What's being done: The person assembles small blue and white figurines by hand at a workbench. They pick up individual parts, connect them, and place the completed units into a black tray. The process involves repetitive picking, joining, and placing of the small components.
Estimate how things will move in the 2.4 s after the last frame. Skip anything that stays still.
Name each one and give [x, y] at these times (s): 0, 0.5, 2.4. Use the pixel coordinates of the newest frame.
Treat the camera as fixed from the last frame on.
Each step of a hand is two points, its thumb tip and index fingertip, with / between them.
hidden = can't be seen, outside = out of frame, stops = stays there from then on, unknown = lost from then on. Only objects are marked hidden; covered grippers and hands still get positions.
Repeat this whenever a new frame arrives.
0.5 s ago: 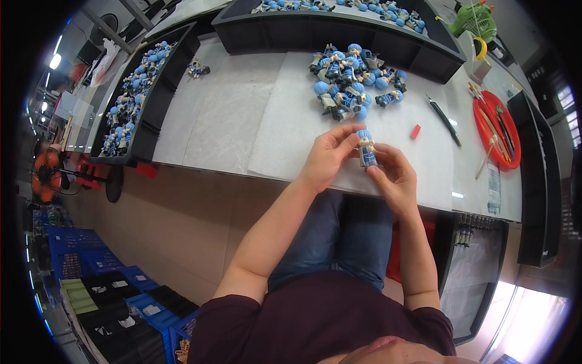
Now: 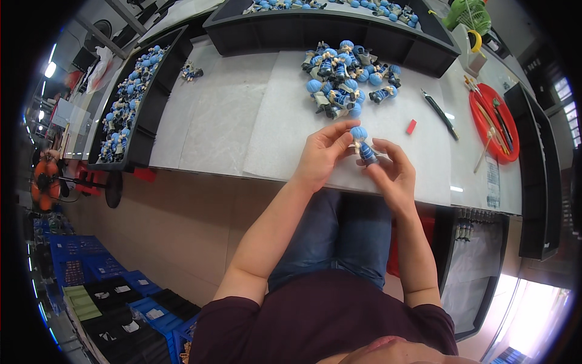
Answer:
small red and gray sanding block: [411, 126] [411, 126] [408, 140]
left hand: [350, 133]/[358, 123] [353, 141]/[357, 123] [366, 155]/[365, 135]
right hand: [367, 166]/[374, 142] [370, 162]/[385, 138] [416, 136]/[406, 123]

